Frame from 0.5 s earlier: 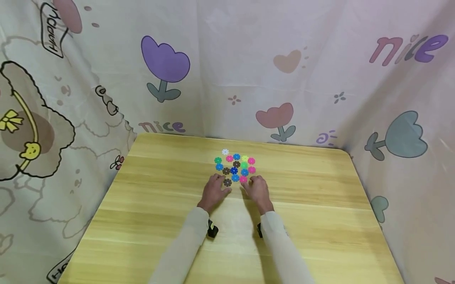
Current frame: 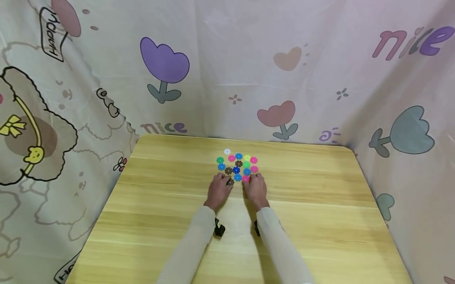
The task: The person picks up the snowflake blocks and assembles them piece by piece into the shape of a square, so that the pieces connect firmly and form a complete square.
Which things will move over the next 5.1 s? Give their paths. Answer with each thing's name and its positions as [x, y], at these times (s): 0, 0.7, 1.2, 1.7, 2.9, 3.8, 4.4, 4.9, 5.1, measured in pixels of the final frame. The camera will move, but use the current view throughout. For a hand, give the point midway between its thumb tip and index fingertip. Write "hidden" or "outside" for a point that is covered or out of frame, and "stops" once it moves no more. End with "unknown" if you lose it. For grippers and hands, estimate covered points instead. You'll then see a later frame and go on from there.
brown snowflake block: [230, 181] [228, 182] [229, 187] [233, 190] [236, 193] [235, 198] hidden hidden hidden
pink snowflake block: [246, 179] [246, 180] [250, 183] [249, 185] [243, 192] [242, 195] [233, 196] [228, 195] [228, 195]
left hand: [227, 183] [226, 184] [226, 186] [229, 190] [232, 192] [235, 194] [229, 198] [225, 198] [225, 199]
right hand: [241, 183] [242, 181] [246, 184] [245, 186] [238, 195] [236, 199] [235, 193] [236, 180] [233, 179]

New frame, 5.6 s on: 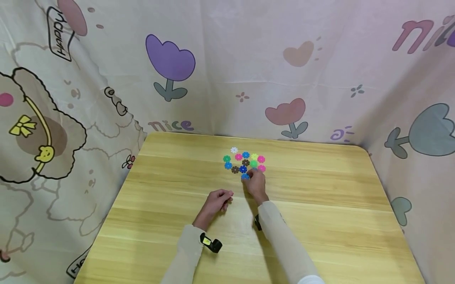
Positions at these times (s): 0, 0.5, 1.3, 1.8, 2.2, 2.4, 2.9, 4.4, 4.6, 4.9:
light blue snowflake block: [245, 177] [255, 184] [249, 190] [245, 191] [243, 193] [243, 194] [243, 194] [236, 194] stops
left hand: [228, 196] [230, 194] [235, 194] [236, 197] [236, 199] [236, 199] [238, 198] [229, 200] stops
right hand: [240, 178] [252, 185] [247, 188] [242, 190] [240, 191] [240, 192] [238, 193] [249, 172] stops

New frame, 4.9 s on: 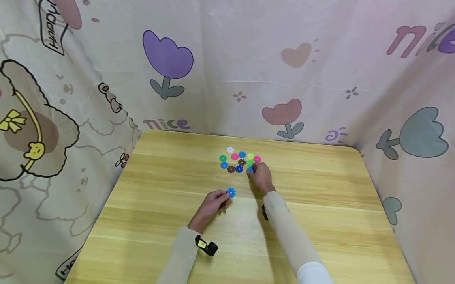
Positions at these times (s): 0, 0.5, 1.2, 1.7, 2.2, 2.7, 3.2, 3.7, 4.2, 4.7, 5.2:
light blue snowflake block: [250, 170] [254, 173] [249, 183] [245, 186] [243, 188] [242, 190] [244, 187] [238, 186] [234, 188] stops
right hand: [246, 171] [250, 174] [244, 186] [240, 190] [238, 191] [239, 192] [238, 189] [253, 180] [256, 168] [253, 167] [256, 170]

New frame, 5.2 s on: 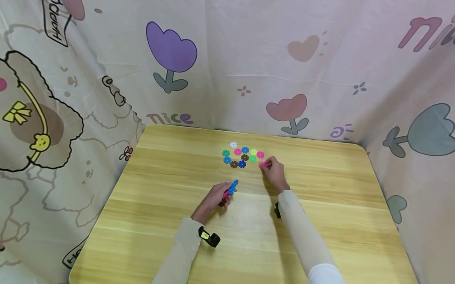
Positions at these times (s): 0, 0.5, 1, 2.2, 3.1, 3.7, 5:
brown snowflake block: [222, 203] [222, 204] [225, 205] [229, 207] [225, 216] stops
pink snowflake block: [226, 196] [227, 198] [230, 199] [233, 202] [227, 209] stops
light blue snowflake block: [232, 189] [232, 191] [235, 192] [236, 195] [231, 202] stops
light blue snowflake block: [235, 183] [235, 184] [238, 185] [239, 188] [232, 196] stops
pink snowflake block: [263, 165] [263, 170] [253, 177] [242, 181] [233, 186] stops
dark blue snowflake block: [242, 164] [242, 164] [242, 164] [242, 164] [242, 164] [242, 163] [250, 178]
right hand: [259, 166] [259, 171] [248, 175] [238, 180] [241, 174] [238, 169] [245, 179]

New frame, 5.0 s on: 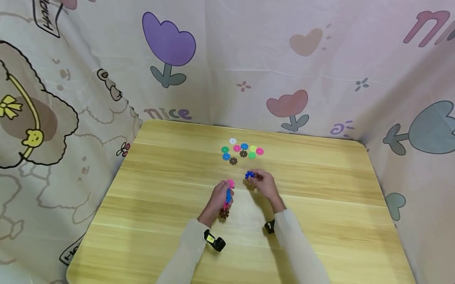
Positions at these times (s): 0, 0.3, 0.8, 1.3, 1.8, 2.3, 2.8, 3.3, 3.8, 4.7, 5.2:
dark blue snowflake block: [250, 175] [244, 181] [239, 184] [238, 185] [239, 185] [239, 185] [234, 185] [232, 185] [232, 187] [231, 181] [235, 181]
pink snowflake block: [259, 151] [259, 151] [259, 151] [259, 151] [259, 151] [259, 151] [259, 151] [259, 151] [260, 151] [263, 170] [252, 181]
right hand: [245, 177] [240, 182] [235, 187] [233, 188] [234, 187] [233, 187] [247, 180] [259, 157] [256, 151] [260, 171] [248, 179]

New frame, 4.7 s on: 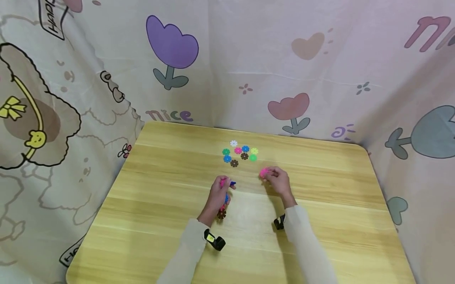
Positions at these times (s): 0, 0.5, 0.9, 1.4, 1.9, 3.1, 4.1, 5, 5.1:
pink snowflake block: [264, 172] [253, 184] [246, 183] [246, 186] [245, 185] [237, 186] [235, 184] [240, 185] [240, 185]
light green snowflake block: [253, 158] [253, 158] [253, 158] [253, 158] [253, 158] [253, 158] [257, 161] [253, 181] [251, 182]
right hand: [261, 173] [249, 182] [243, 183] [242, 184] [241, 184] [250, 164] [254, 163] [247, 184] [246, 185]

